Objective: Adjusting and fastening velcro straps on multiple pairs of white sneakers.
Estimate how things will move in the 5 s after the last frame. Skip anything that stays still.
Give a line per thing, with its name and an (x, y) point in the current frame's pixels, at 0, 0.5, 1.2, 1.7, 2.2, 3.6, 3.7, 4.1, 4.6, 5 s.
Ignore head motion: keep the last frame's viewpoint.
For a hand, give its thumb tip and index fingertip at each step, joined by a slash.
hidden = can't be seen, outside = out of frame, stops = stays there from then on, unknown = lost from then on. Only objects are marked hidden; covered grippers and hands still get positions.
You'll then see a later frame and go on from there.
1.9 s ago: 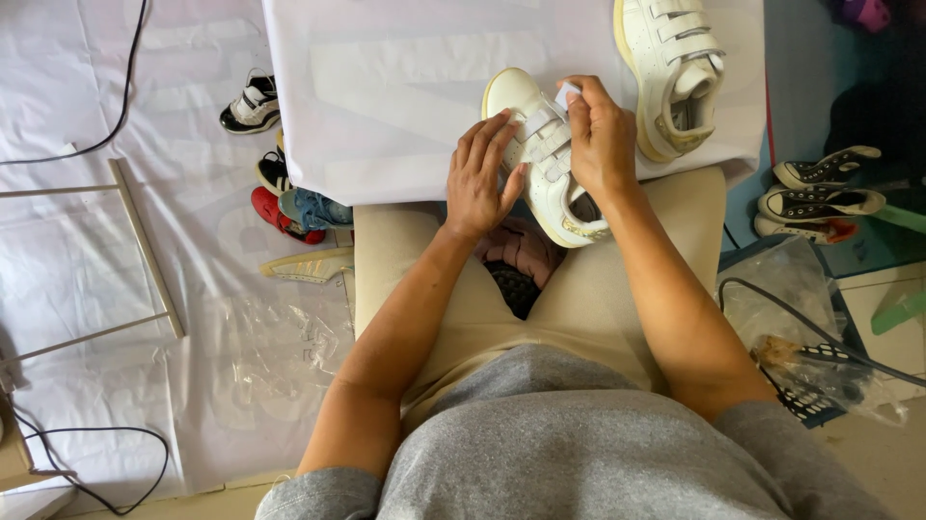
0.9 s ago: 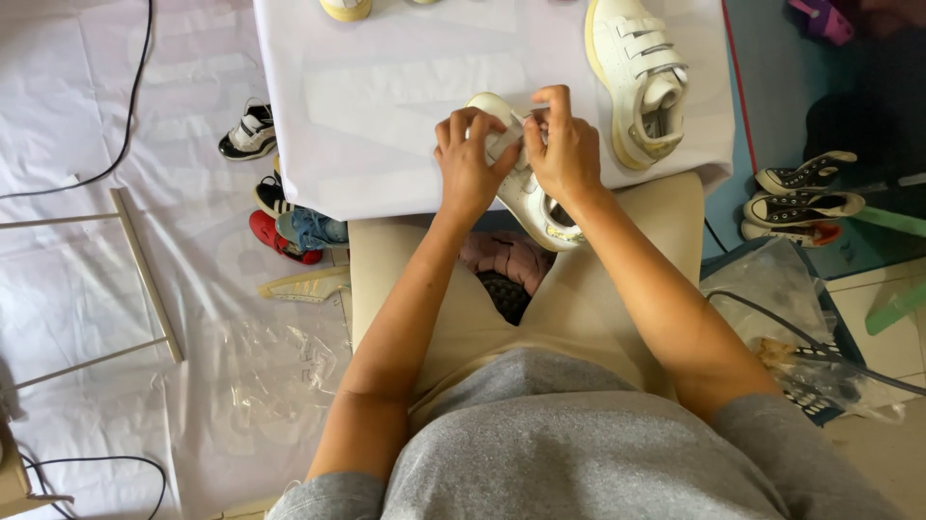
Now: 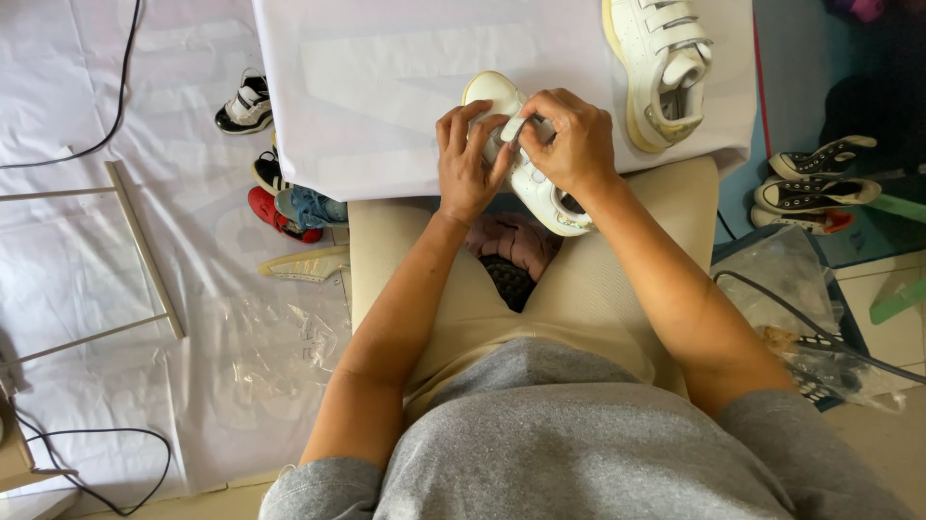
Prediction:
white sneaker with velcro straps: (527, 155) (528, 153) (527, 160) (537, 158) (511, 154) (515, 160) (515, 161) (518, 164) (516, 165) (512, 173)
left hand: (513, 144)/(504, 119) (521, 146)/(504, 119) (515, 148)/(506, 128) (512, 143)/(503, 124) (498, 155)/(479, 122) (509, 211)/(503, 140) (506, 208)/(501, 142) (505, 164)/(501, 149) (503, 165)/(494, 149) (507, 167)/(493, 164)
right hand: (531, 126)/(530, 119) (533, 126)/(528, 122) (535, 125)/(530, 122) (569, 103)/(566, 86) (551, 165)/(543, 136) (541, 163)/(524, 136) (541, 164)/(524, 135) (543, 158)/(528, 125) (530, 165)/(519, 125) (524, 163)/(516, 128)

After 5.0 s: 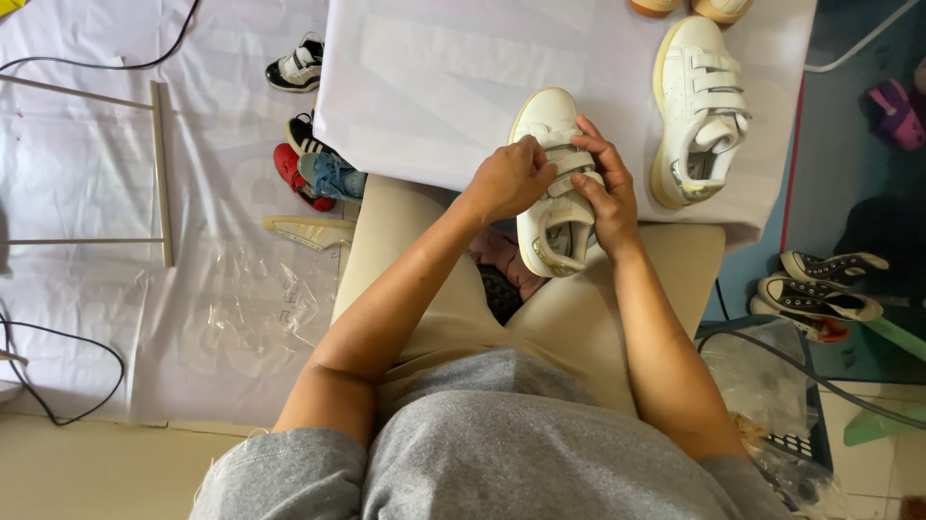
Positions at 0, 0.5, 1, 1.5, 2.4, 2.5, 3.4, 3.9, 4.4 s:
left hand: (550, 176)/(536, 171) (554, 169)/(542, 171) (592, 154)/(584, 156) (566, 198)/(571, 175) (562, 201)/(561, 173) (563, 201)/(562, 173) (564, 202)/(577, 173) (563, 202)/(568, 180) (560, 202)/(568, 180)
right hand: (571, 174)/(570, 139) (558, 182)/(565, 145) (569, 176)/(569, 140) (595, 162)/(570, 149) (586, 164)/(571, 171) (590, 164)/(574, 177) (595, 165)/(576, 180) (592, 168)/(575, 178) (579, 170)/(577, 171)

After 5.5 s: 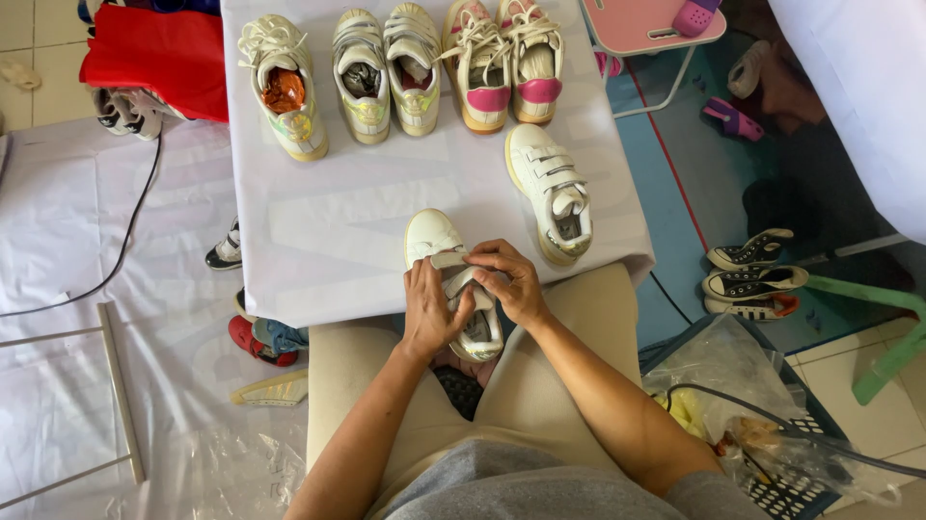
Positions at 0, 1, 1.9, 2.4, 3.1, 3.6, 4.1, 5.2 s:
white sneaker with velcro straps: (454, 285) (454, 284) (455, 283) (459, 280) (481, 247) (482, 252) (467, 260) (457, 260)
left hand: (471, 288)/(452, 255) (468, 286)/(461, 255) (468, 286)/(454, 256) (479, 284)/(468, 256) (481, 233)/(485, 225) (490, 239)/(485, 224) (475, 243)/(477, 232) (436, 247)/(457, 240)
right hand: (474, 271)/(466, 259) (463, 284)/(459, 262) (461, 284)/(457, 261) (471, 280)/(469, 258) (507, 228)/(496, 218) (504, 236)/(497, 226) (478, 252)/(480, 238) (469, 255)/(465, 237)

